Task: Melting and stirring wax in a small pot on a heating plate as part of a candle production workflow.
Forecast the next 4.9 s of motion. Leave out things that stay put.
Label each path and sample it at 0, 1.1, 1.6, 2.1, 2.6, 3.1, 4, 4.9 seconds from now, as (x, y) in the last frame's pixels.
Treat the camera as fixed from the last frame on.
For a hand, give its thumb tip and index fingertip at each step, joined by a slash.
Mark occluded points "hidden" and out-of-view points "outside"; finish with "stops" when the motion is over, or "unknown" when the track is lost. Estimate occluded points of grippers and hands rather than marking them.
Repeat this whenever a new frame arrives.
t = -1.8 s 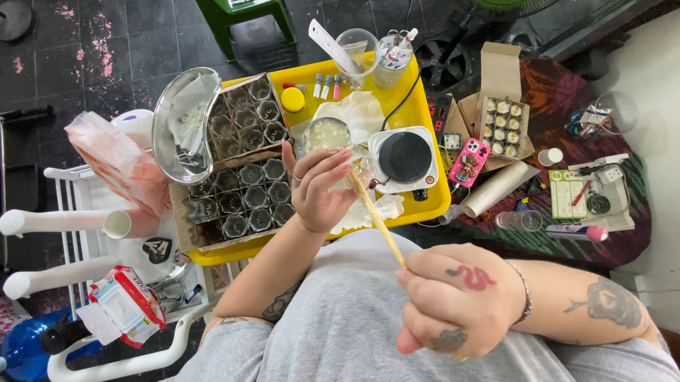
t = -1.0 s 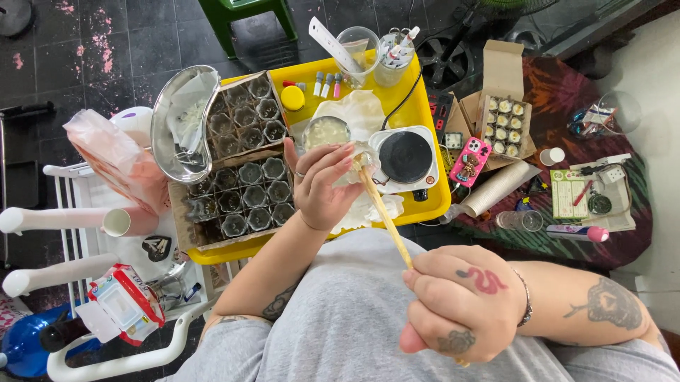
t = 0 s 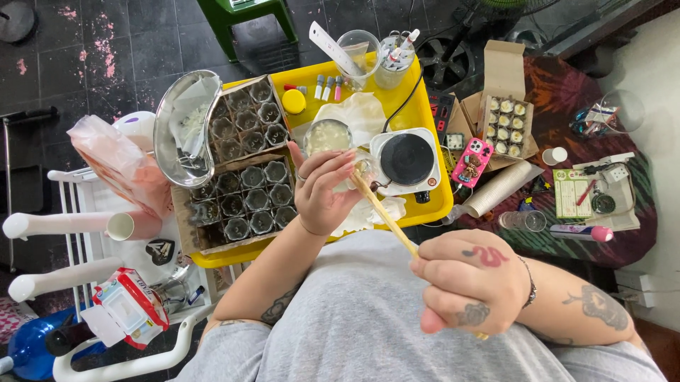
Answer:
wooden chopsticks: (414, 251) (439, 196) (447, 207) (432, 235) (446, 202) (426, 191) (435, 171) (423, 189)
small faceted glass candle jar: (359, 172) (352, 183) (350, 189) (348, 187) (345, 184) (341, 188) (337, 198) (336, 206)
left hand: (373, 178)/(351, 172) (350, 198)/(351, 171) (348, 204)/(351, 180) (351, 198)/(350, 177) (346, 196)/(346, 176) (342, 206)/(344, 176) (345, 219)/(347, 172) (343, 226)/(346, 174)
right hand: (413, 326)/(432, 287) (511, 185)/(483, 204) (516, 222)/(484, 224) (483, 286)/(467, 262) (525, 199)/(489, 215) (492, 174)/(468, 195) (499, 132)/(478, 168) (472, 151)/(460, 181)

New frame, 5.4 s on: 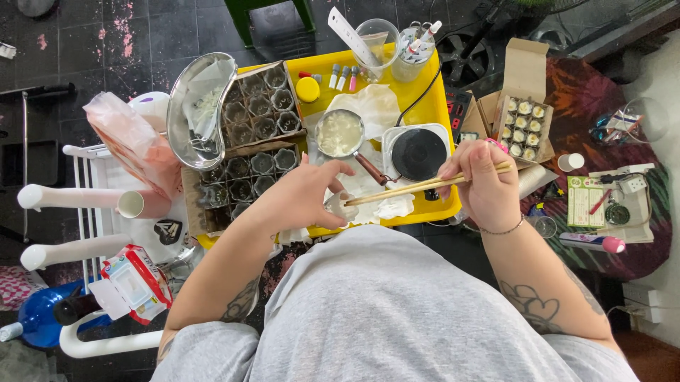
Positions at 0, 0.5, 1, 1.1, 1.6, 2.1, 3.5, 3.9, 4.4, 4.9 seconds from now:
wooden chopsticks: (427, 185) (424, 178) (428, 206) (437, 205) (442, 214) (423, 241) (380, 145) (383, 153) (382, 166) (371, 162)
small faceted glass candle jar: (341, 207) (339, 208) (340, 189) (348, 181) (353, 161) (353, 156) (325, 124) (330, 115) stops
left hand: (344, 226)/(352, 174) (338, 229)/(351, 176) (343, 210)/(354, 164) (347, 199)/(356, 165) (364, 170)/(353, 158) (364, 167)/(349, 156) (325, 126)/(331, 121) (331, 120)/(337, 115) stops
right hand: (485, 147)/(470, 177) (478, 135)/(464, 167) (477, 198)/(461, 217) (489, 206)/(472, 220) (471, 251)/(471, 239) (442, 332)/(452, 281) (397, 145)/(399, 156) (392, 177)/(396, 174) (396, 192)/(399, 192) (378, 194)/(385, 191)

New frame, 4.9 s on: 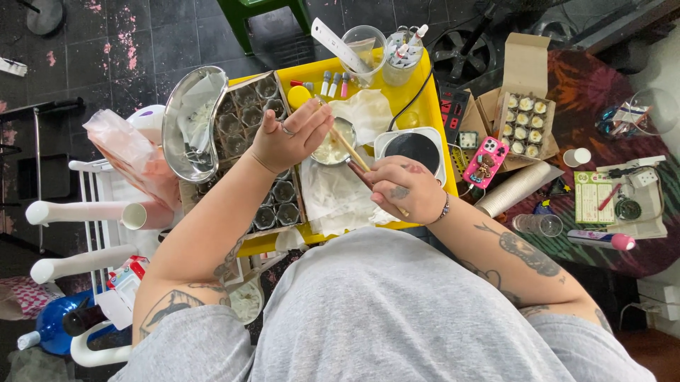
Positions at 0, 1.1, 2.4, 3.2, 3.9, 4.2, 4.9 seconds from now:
right hand: (369, 194)/(375, 190) (370, 196)/(378, 196) (388, 178)/(391, 183) (375, 181)/(381, 184) stops

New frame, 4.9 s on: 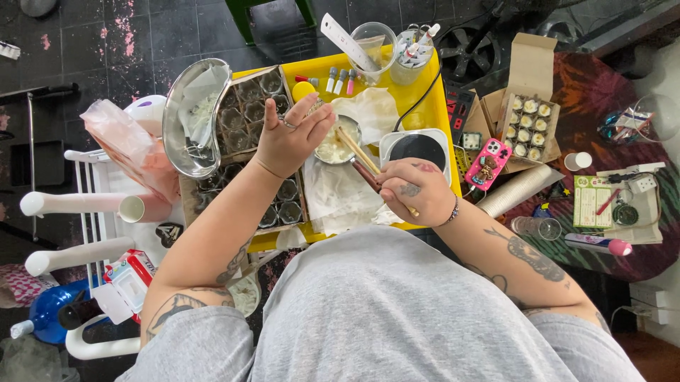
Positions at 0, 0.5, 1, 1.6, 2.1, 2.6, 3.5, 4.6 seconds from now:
wooden chopsticks: (372, 167) (389, 171) (390, 170) (404, 156) (413, 167) (427, 172) (377, 169) (442, 147)
small faceted glass candle jar: (320, 114) (233, 164) (191, 236) (191, 250) (205, 239) stops
small metal wax pot with wooden handle: (337, 142) (337, 142) (337, 142) (337, 142) (337, 142) (333, 148) (323, 150) (326, 160)
left hand: (325, 119)/(329, 116) (264, 167)/(234, 146) (228, 226)/(198, 217) (230, 227)/(200, 221) (372, 178)/(378, 189) (381, 183)/(379, 185) (360, 196)/(363, 199) (351, 222)/(348, 226)
right hand: (379, 189)/(386, 191) (400, 168)/(403, 182) (408, 156)/(411, 176) (436, 136)/(429, 159) (461, 147)/(443, 168) (475, 157)/(457, 180) (381, 172)/(386, 174) (470, 134)/(456, 149)

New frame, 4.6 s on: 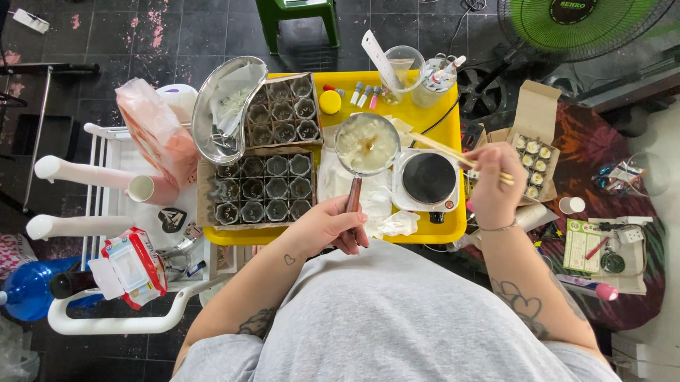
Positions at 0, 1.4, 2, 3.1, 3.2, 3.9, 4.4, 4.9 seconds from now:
wooden chopsticks: (461, 157) (531, 207) (512, 194) (507, 243) (509, 234) (481, 216) (564, 252) (555, 234)
small metal wax pot with wooden handle: (367, 143) (487, 176) (444, 163) stops
crumpled white tissue: (398, 223) (398, 223) (398, 223) (376, 202) (376, 198) (361, 193) (352, 174) hidden
left hand: (364, 216)/(359, 221) (451, 236)/(446, 241) (382, 186)/(393, 198) (383, 210)/(375, 204) (384, 210)/(374, 205) (351, 195)/(355, 188) (342, 186)/(346, 178) (309, 188)/(305, 187)
right hand: (491, 149)/(474, 161) (595, 214)/(555, 222) (562, 192)/(531, 205) (562, 275)/(518, 269) (560, 263)/(523, 258) (492, 205)/(494, 218) (576, 241)/(569, 255) (570, 234)/(563, 248)

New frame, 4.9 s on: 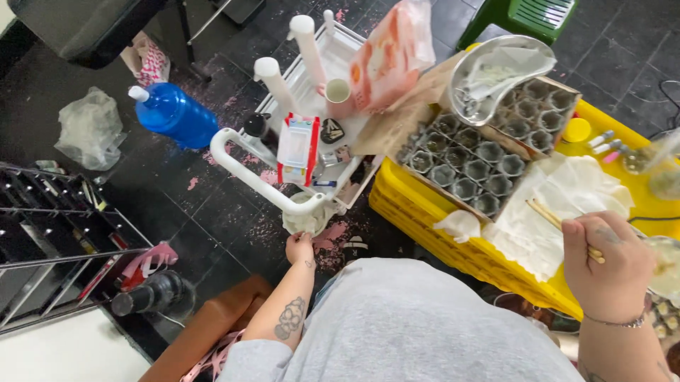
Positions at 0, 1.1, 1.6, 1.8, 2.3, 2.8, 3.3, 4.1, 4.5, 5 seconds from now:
wooden chopsticks: (561, 225) (558, 188) (508, 207) (470, 180) (434, 131) (427, 112) (453, 119) (457, 141) (451, 150) (448, 160)
small metal wax pot with wooden handle: (663, 271) (663, 271) (663, 271) (663, 271) (427, 161) (429, 161) (428, 155) stops
left hand: (308, 232)/(304, 232) (373, 234)/(374, 233) (403, 240)/(401, 236) (416, 233)/(414, 233) (453, 199)/(455, 203) (438, 204)/(442, 205) (435, 200)/(439, 199) stops
right hand: (575, 222)/(573, 237) (568, 177)/(565, 195) (537, 193)/(526, 205) (487, 161)/(479, 175) (428, 100)/(438, 119) (417, 81)/(425, 102) (458, 89)/(457, 112) (466, 128)/(465, 142) (460, 143)/(461, 152) (450, 160)/(455, 163)

